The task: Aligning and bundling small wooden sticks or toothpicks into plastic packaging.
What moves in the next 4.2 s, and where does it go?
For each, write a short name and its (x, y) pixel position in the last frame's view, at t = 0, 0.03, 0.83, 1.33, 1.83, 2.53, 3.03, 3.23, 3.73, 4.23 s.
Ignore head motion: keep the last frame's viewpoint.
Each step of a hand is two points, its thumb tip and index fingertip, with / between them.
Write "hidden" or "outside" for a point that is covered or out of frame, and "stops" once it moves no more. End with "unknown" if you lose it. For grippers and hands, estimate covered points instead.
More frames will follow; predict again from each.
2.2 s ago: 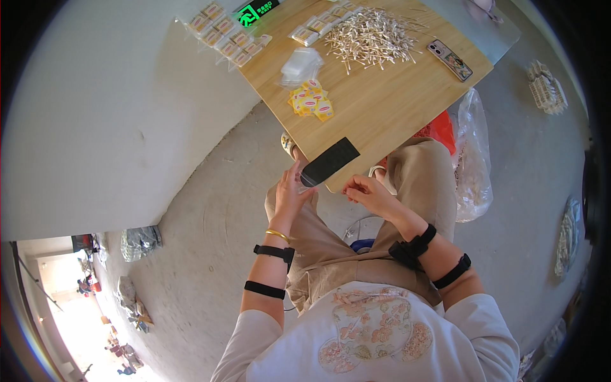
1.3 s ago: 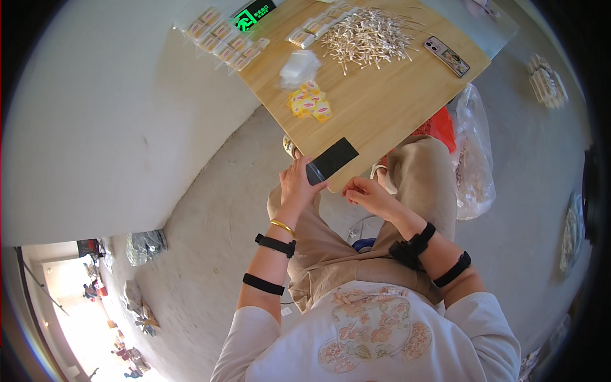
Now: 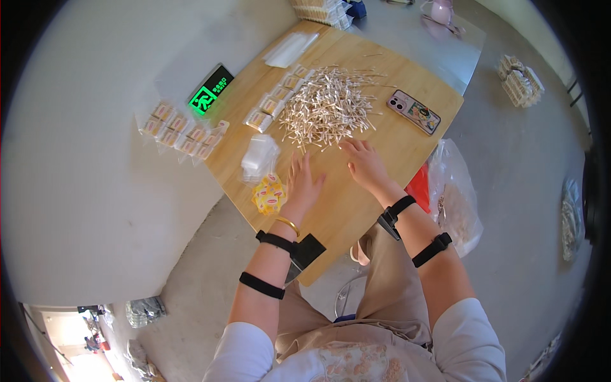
small bunch of cotton swabs: hidden hidden (320, 171) (318, 186) (326, 180) (328, 189) (324, 192) (325, 195) (318, 203) (323, 196)
left hand: (323, 176)/(306, 154) (322, 172)/(305, 149) (311, 182)/(310, 180) (322, 203)/(306, 188) (342, 200)/(312, 168) (336, 208)/(321, 179) (329, 208)/(313, 176) (331, 218)/(310, 187) (322, 224)/(305, 194) (318, 211)/(314, 194)
right hand: (349, 162)/(343, 143) (349, 160)/(342, 141) (348, 158)/(345, 156) (340, 191)/(333, 181) (346, 190)/(337, 163) (344, 199)/(325, 175) (339, 195)/(337, 171) (331, 203)/(329, 176) (337, 207)/(320, 194) (341, 193)/(324, 188)

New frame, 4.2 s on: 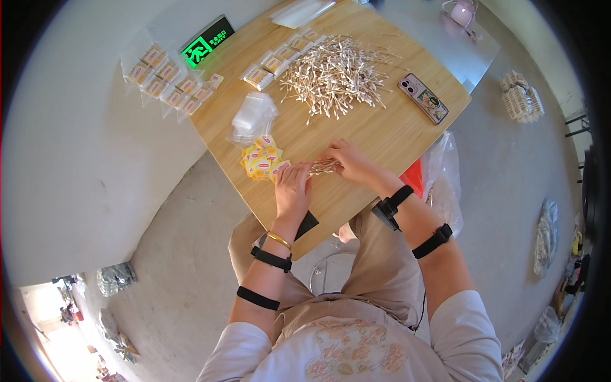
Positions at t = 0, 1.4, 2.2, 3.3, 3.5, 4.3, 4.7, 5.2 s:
left hand: (310, 183)/(309, 164) (337, 183)/(317, 153) (305, 163)/(301, 157) (320, 204)/(316, 198) (346, 220)/(339, 211) (327, 207)/(320, 186) (332, 211)/(323, 190) unknown
right hand: (336, 166)/(320, 159) (355, 157)/(354, 146) (352, 157)/(351, 147) (344, 189)/(344, 186) (384, 204)/(385, 198) (327, 172)/(323, 164) (329, 160)/(330, 159) (342, 153)/(338, 147)

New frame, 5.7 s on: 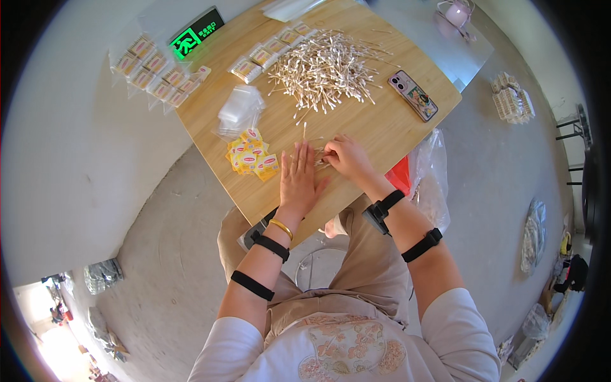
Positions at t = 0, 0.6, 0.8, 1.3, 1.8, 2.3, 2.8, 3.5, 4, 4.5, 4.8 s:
small bunch of cotton swabs: (313, 159) (311, 160) (311, 161) (312, 162) (309, 163) (311, 166) (310, 168) (304, 167) (308, 162) (309, 166) (310, 166)
right hand: (326, 157)/(329, 154) (326, 150)/(324, 144) (325, 154)/(324, 148) (322, 154)/(323, 151) (343, 150)/(344, 148) (325, 156)/(325, 152) (313, 152)/(313, 150) (296, 145)/(298, 145) (334, 160)/(336, 154) (353, 145)/(356, 143) (328, 142)/(330, 142)

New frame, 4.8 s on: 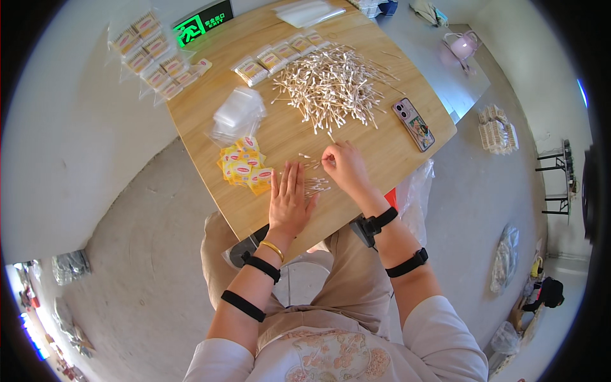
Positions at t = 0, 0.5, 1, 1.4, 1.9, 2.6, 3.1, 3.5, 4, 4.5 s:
single cotton swab: hidden hidden hidden hidden hidden hidden (379, 170) (400, 206) hidden hidden
right hand: (325, 160)/(327, 160) (312, 153)/(312, 148) (334, 145)/(336, 142) (311, 140)/(315, 135) (325, 147)/(328, 144) (313, 130)/(316, 126) (379, 182)/(377, 176) (395, 208)/(395, 205) (345, 168)/(340, 158) (353, 160)/(354, 158)

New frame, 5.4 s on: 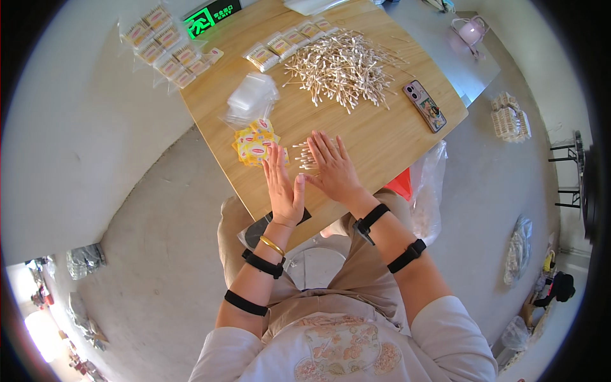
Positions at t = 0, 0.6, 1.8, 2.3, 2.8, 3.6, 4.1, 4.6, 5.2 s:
single cotton swab: hidden hidden hidden (279, 247) (294, 243) (191, 206) (187, 291) (217, 319) (271, 339)
left hand: (303, 175)/(280, 146) (322, 175)/(308, 143) (256, 244)/(255, 243) (292, 252)/(294, 255) (294, 242)/(302, 250) (186, 210)/(189, 209) (177, 302)/(178, 298) (214, 336)/(212, 332) (274, 339)/(268, 334)
right hand: (302, 176)/(311, 138) (354, 175)/(366, 143) (321, 226)/(332, 219) (356, 245)/(361, 231) (371, 258)/(378, 232) (344, 232)/(349, 219) (224, 327)/(232, 325) (263, 365)/(271, 361) (289, 372)/(292, 366)

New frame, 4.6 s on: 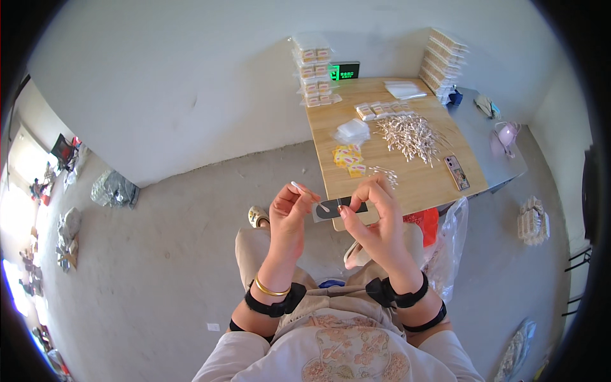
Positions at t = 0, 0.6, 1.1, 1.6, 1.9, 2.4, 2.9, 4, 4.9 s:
single cotton swab: (310, 197) (349, 211) (360, 225) (383, 206) (381, 197) (381, 197) (382, 199) hidden hidden
left hand: (309, 196)/(307, 196) (347, 218)/(345, 214) (358, 224)/(356, 224) (361, 205)/(361, 197) (361, 199)/(361, 193) (362, 197)/(362, 195) (363, 198)/(364, 195) (385, 204)/(381, 177) (382, 176)/(371, 158)
right hand: (341, 218)/(353, 208) (364, 216)/(375, 195) (369, 230)/(368, 229) (387, 210)/(388, 208) (386, 201)/(388, 197) (387, 199)/(388, 197) (387, 203)/(388, 201) (396, 203)/(397, 199) (390, 180)/(395, 167)

